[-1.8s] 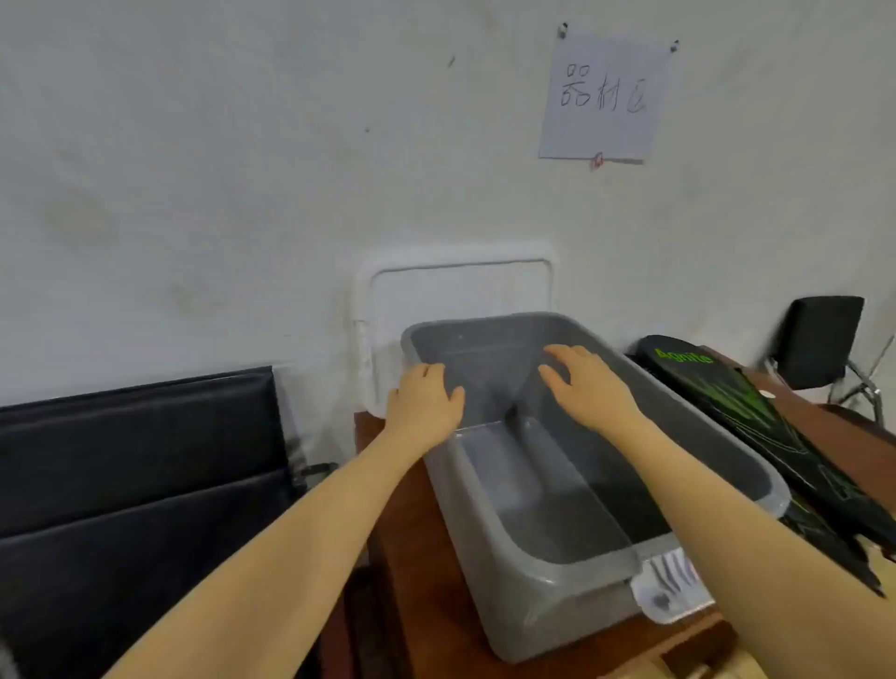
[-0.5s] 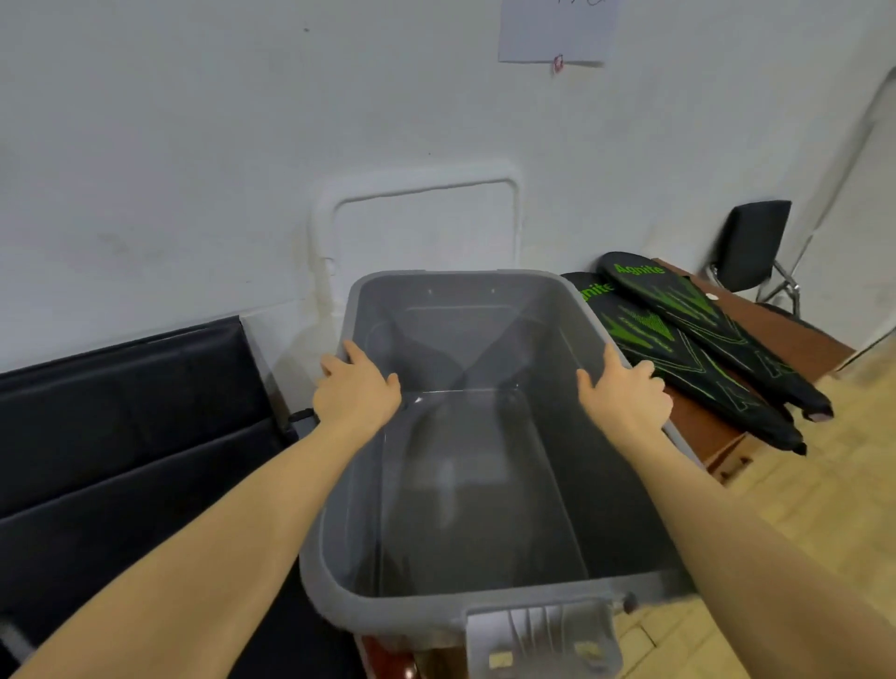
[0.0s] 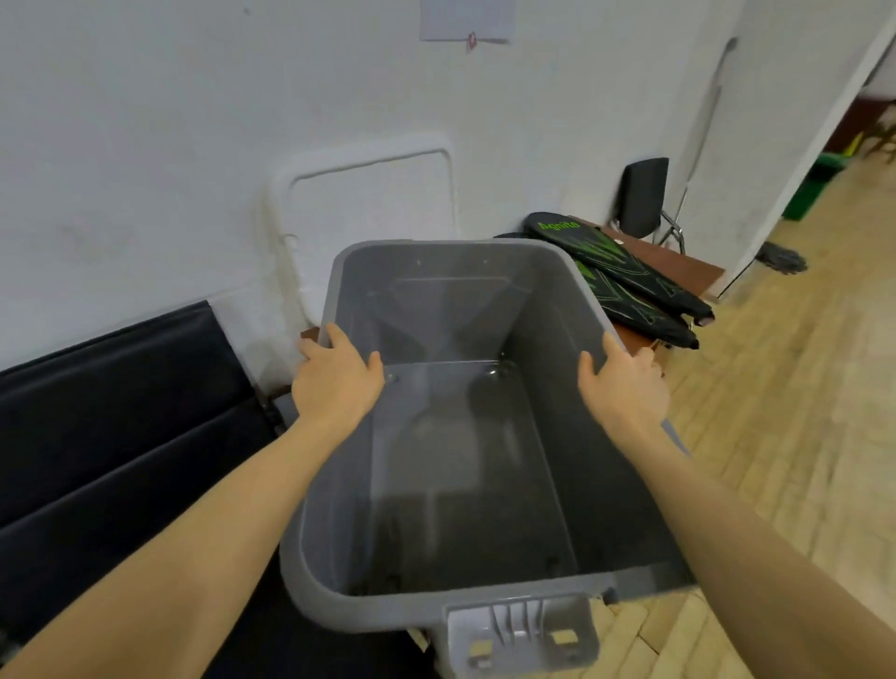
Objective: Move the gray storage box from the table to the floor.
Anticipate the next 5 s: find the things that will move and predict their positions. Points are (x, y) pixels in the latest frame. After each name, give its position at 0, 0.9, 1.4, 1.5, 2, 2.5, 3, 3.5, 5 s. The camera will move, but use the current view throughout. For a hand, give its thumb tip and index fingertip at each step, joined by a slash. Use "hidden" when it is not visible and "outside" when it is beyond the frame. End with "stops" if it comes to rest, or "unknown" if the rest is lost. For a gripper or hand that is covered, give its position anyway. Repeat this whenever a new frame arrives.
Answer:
gray plastic storage box: (469, 441) outside outside outside outside outside outside outside (540, 604)
left hand: (374, 351)/(325, 323) (682, 568)/(642, 505) (583, 655)/(556, 603) (571, 658)/(547, 610) outside/(521, 636) outside outside/(547, 662) outside outside
right hand: (587, 352)/(608, 343) outside outside outside outside outside outside outside outside

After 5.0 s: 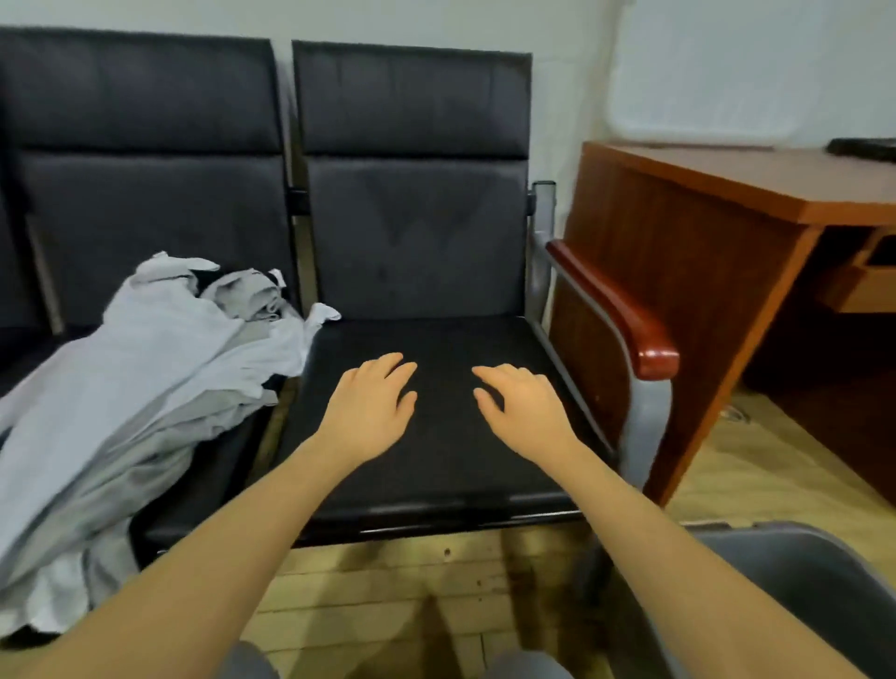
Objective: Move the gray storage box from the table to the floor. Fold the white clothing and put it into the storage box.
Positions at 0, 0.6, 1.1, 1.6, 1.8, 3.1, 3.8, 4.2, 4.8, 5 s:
white sleeveless top: (119, 357) (119, 357) (111, 364) (162, 361) (212, 360) (379, 458) (363, 435) stops
left hand: (412, 389)/(413, 357) (124, 398)/(110, 396) (99, 409)/(106, 414) (154, 320)/(158, 323) (211, 300)/(220, 306) (374, 450)/(373, 417) (370, 454)/(371, 437) (375, 490)/(373, 459) (324, 404)/(332, 402) (315, 395)/(318, 397)
right hand: (478, 387)/(472, 363) (158, 369)/(156, 357) (157, 374)/(151, 377) (232, 310)/(213, 320) (298, 292)/(283, 303) (418, 457)/(424, 430) (408, 449)/(416, 433) (440, 429)/(427, 412) (376, 451)/(376, 449) (399, 410)/(387, 414)

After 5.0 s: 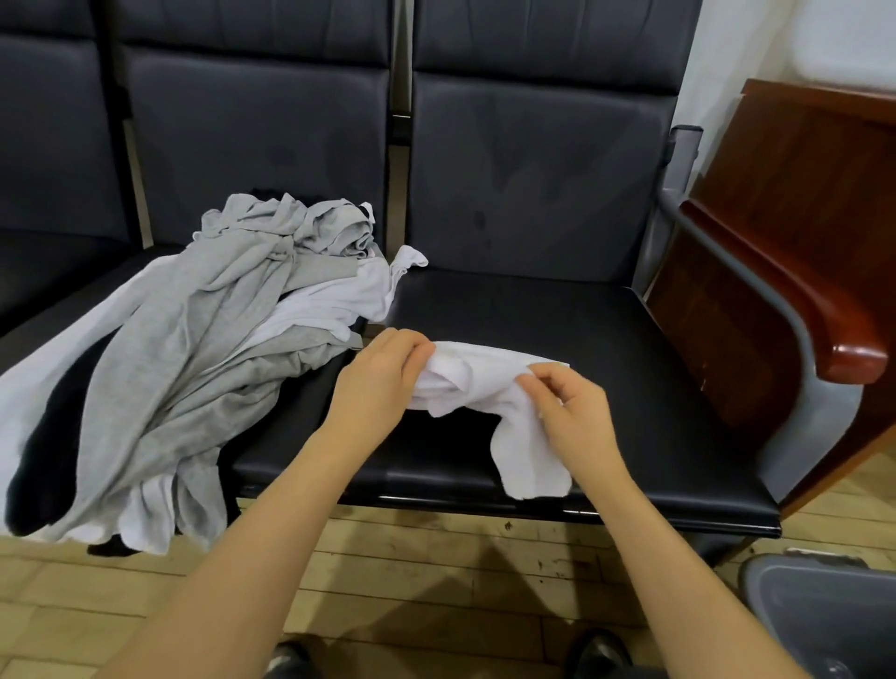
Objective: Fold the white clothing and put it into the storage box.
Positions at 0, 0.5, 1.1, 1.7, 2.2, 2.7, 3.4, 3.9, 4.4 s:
white sleeveless top: (476, 392) (478, 424) (463, 430) (464, 428) (469, 434) (511, 445) (504, 431) (496, 431) (495, 429)
left hand: (430, 345)/(427, 347) (431, 399)/(432, 388) (412, 375)/(423, 365) (426, 368)/(428, 361) (424, 350)/(433, 355) (509, 388)/(522, 372) (517, 374)/(526, 364) (479, 362)/(474, 359) (560, 436)/(550, 415)
right hand: (523, 375)/(512, 379) (559, 378)/(546, 385) (463, 390)/(457, 392) (506, 378)/(495, 377) (530, 405)/(526, 390) (573, 457)/(567, 465) (549, 433)/(558, 419) (573, 389)/(579, 370) (590, 434)/(584, 424)

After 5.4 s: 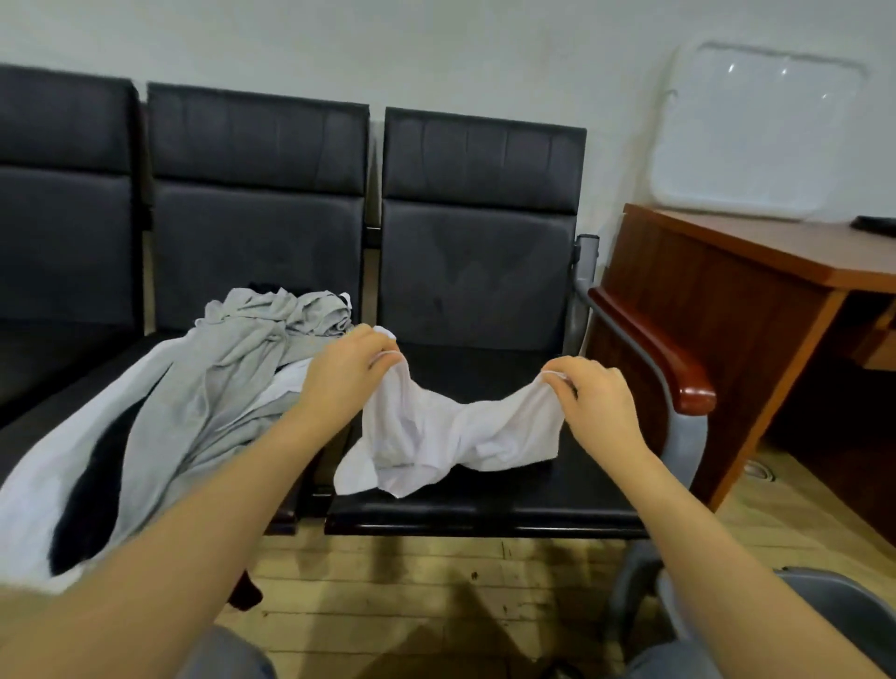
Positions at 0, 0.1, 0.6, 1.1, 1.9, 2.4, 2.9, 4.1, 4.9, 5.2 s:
white sleeveless top: (448, 427) (454, 418) (501, 459) (491, 481) (479, 489) (504, 513) (479, 522) (475, 486) (473, 424) (475, 449)
left hand: (394, 348)/(395, 354) (397, 312)/(398, 317) (405, 202)/(423, 202) (379, 289)/(402, 280) (372, 361)/(358, 355) (385, 356)/(376, 355) (393, 402)/(385, 400) (415, 382)/(418, 386) (416, 318)/(410, 325) (402, 360)/(394, 377)
right hand: (552, 372)/(543, 372) (567, 337)/(556, 338) (672, 225)/(633, 239) (642, 329)/(626, 328) (658, 356)/(639, 367) (646, 363)/(641, 362) (581, 400)/(569, 404) (536, 386)/(530, 384) (545, 330)/(539, 330) (554, 385)/(546, 385)

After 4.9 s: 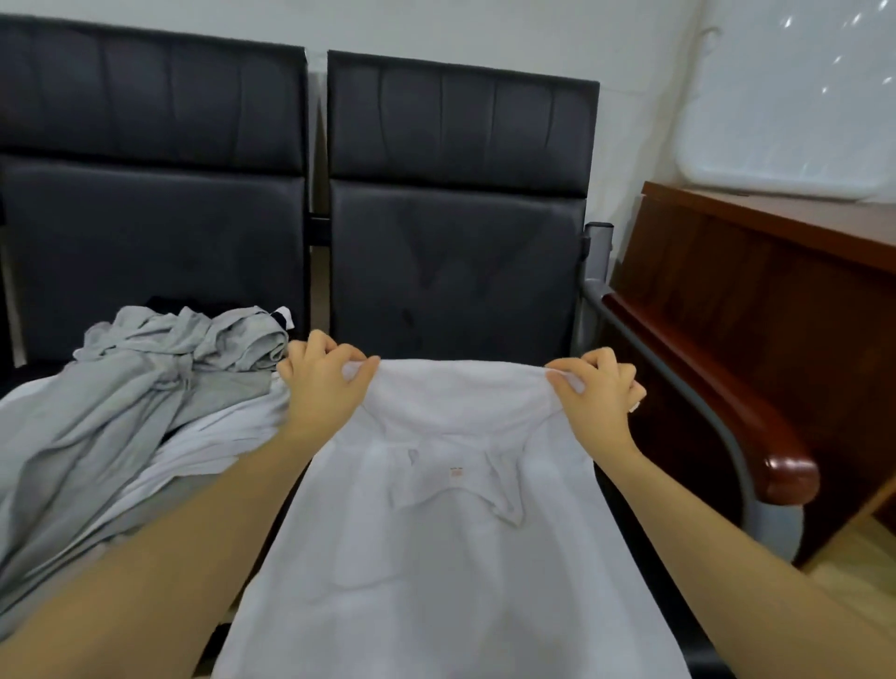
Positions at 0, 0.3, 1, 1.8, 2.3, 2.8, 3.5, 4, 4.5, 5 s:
white sleeveless top: (455, 518) (457, 580) (450, 600) (439, 575) (440, 588) (437, 609) (504, 598) (500, 598) (489, 591) (493, 580)
left hand: (369, 357)/(360, 365) (343, 432)/(332, 457) (376, 615)/(358, 597) (326, 534)/(308, 498) (287, 541)/(294, 502) (357, 509)/(365, 471) (566, 526)/(576, 484) (462, 533)/(463, 496) (453, 546)/(455, 501) (457, 527)/(461, 485)
right hand: (558, 370)/(547, 369) (577, 469)/(566, 467) (543, 610)/(536, 570) (456, 541)/(457, 499) (440, 570)/(439, 520) (471, 558)/(461, 516) (588, 553)/(576, 536) (514, 515)/(533, 489) (546, 489)/(546, 475) (526, 514)/(538, 485)

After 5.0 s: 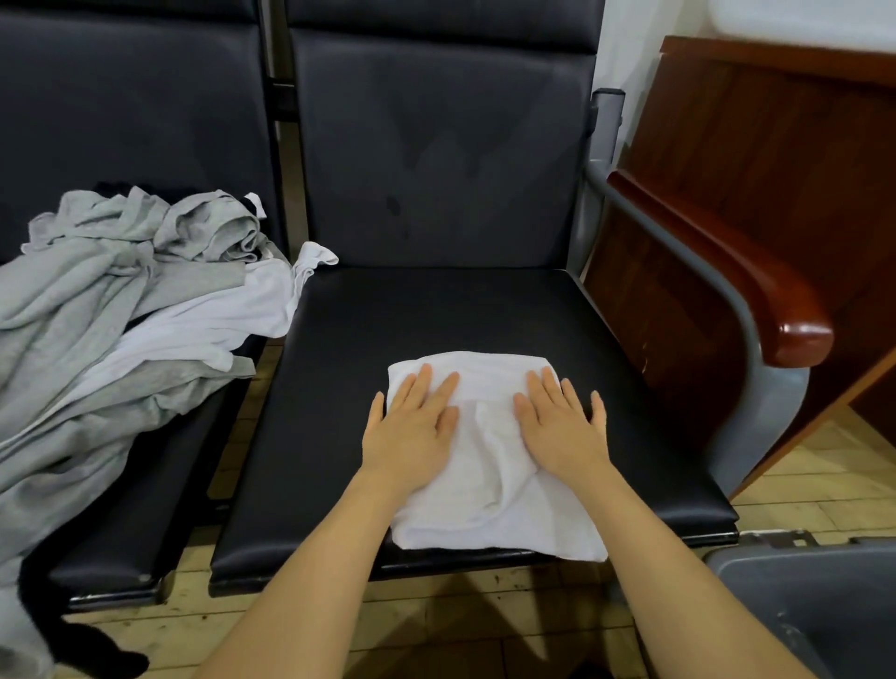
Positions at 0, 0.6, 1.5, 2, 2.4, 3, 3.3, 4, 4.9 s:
white sleeveless top: (487, 455) (480, 452) (486, 456) (482, 419) (480, 422) (481, 420) (483, 426) (485, 460) (496, 455)
left hand: (450, 405)/(453, 367) (458, 507)/(458, 449) (451, 526)/(456, 500) (434, 461)/(443, 438) (443, 472)/(441, 448) (423, 456)/(425, 450) (425, 451)/(426, 447) (450, 456)/(447, 445) (475, 413)/(468, 373)
right hand: (520, 393)/(533, 368) (472, 431)/(474, 408) (542, 544)/(533, 482) (545, 470)/(531, 434) (558, 467)/(551, 454) (545, 491)/(539, 459) (561, 473)/(556, 460) (552, 447)/(545, 441) (540, 370)/(540, 343)

